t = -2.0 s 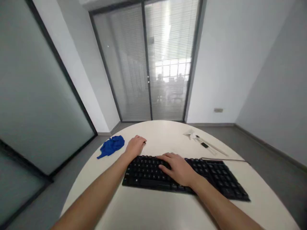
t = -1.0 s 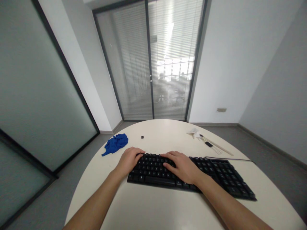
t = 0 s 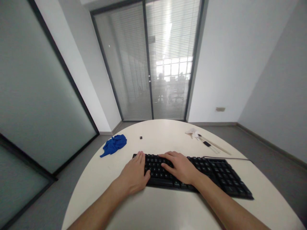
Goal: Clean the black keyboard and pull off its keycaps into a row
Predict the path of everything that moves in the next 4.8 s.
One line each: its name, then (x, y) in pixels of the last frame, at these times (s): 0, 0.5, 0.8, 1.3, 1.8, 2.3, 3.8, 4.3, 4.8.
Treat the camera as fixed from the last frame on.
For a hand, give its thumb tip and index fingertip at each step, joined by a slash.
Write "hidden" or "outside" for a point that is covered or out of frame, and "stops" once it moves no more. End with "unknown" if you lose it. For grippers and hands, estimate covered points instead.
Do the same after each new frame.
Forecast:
black keycap: (141, 138) (141, 138) (141, 138) (141, 137) (136, 148) (136, 151) hidden (137, 153) (137, 152)
left hand: (149, 170)/(148, 154) (150, 167)/(147, 154) (142, 144)/(144, 138) (141, 140)/(143, 139) (136, 148)/(138, 146) (135, 151)/(138, 149) unknown

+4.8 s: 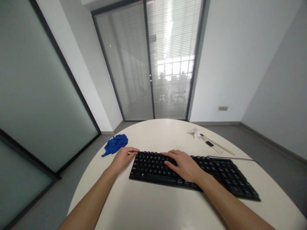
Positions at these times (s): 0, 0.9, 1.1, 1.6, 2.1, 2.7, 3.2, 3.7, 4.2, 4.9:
blue cloth: (116, 143) (116, 143) (116, 143) (116, 143) (116, 143) (116, 143) (116, 143) (116, 143) (123, 146) (115, 138)
left hand: (137, 152)/(140, 152) (137, 151)/(138, 151) (136, 151)/(139, 151) (137, 152)/(140, 152) (134, 154)/(140, 153) (154, 164)/(152, 150) (155, 166)/(152, 150) (128, 144)/(125, 135) (130, 145)/(128, 145) (117, 139)/(112, 135)

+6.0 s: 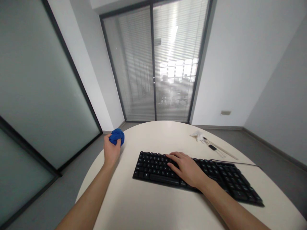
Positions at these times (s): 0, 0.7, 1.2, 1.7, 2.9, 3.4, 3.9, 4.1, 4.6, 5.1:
blue cloth: (117, 137) (142, 154) (140, 157) (138, 167) (146, 154) (140, 148) (146, 154) (143, 157) (143, 155) (146, 159)
left hand: (119, 138)/(113, 134) (145, 156)/(147, 151) (141, 161)/(143, 156) (137, 172)/(142, 164) (147, 156)/(151, 152) (143, 148)/(145, 143) (146, 158)/(147, 152) (143, 160)/(144, 156) (144, 154)/(145, 150) (145, 163)/(147, 157)
right hand: (169, 163)/(165, 156) (169, 163)/(165, 156) (169, 163)/(166, 156) (169, 163)/(165, 156) (166, 186)/(163, 157) (164, 180)/(164, 155) (162, 175)/(164, 154) stops

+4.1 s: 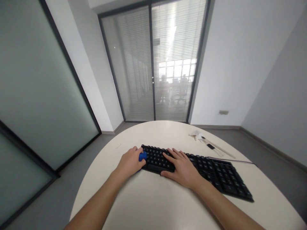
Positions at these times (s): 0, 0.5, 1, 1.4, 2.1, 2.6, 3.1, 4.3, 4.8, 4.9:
blue cloth: (142, 156) (142, 154) (145, 158) (141, 162) (144, 152) (148, 156) (147, 148) (147, 153) (148, 160) (149, 159)
left hand: (143, 160)/(143, 156) (143, 154)/(145, 150) (145, 163)/(146, 157) (143, 161)/(147, 157) (147, 155)/(150, 147) (154, 161)/(156, 153) (151, 149)/(151, 143) (149, 161)/(155, 150) (150, 168)/(159, 161) (150, 165)/(158, 156)

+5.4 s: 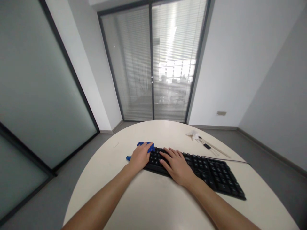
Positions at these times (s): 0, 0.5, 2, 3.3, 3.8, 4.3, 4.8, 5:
blue cloth: (146, 148) (148, 152) (150, 148) (159, 168) (150, 153) (152, 157) (160, 164) (159, 156)
left hand: (149, 150)/(153, 143) (152, 156)/(156, 150) (154, 150)/(154, 143) (162, 172)/(166, 163) (154, 155)/(157, 148) (160, 165)/(162, 153) (166, 171)/(170, 160) (160, 155)/(163, 147)
right hand: (161, 161)/(159, 153) (161, 161)/(159, 153) (174, 183)/(173, 151) unknown

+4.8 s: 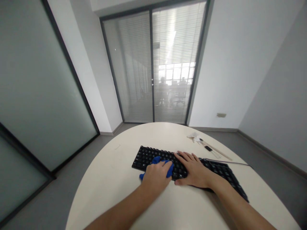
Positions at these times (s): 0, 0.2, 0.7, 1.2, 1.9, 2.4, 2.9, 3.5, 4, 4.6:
blue cloth: (162, 166) (161, 158) (151, 149) (158, 153) (161, 159) (162, 162) (148, 150) (152, 151) (157, 157) (166, 165)
left hand: (169, 173)/(172, 162) (163, 158)/(165, 149) (153, 151)/(153, 143) (160, 155)/(164, 147) (167, 166)/(170, 156) (161, 168)/(168, 155) (149, 153)/(153, 142) (149, 156)/(157, 145) (156, 161)/(165, 151) (166, 172)/(173, 159)

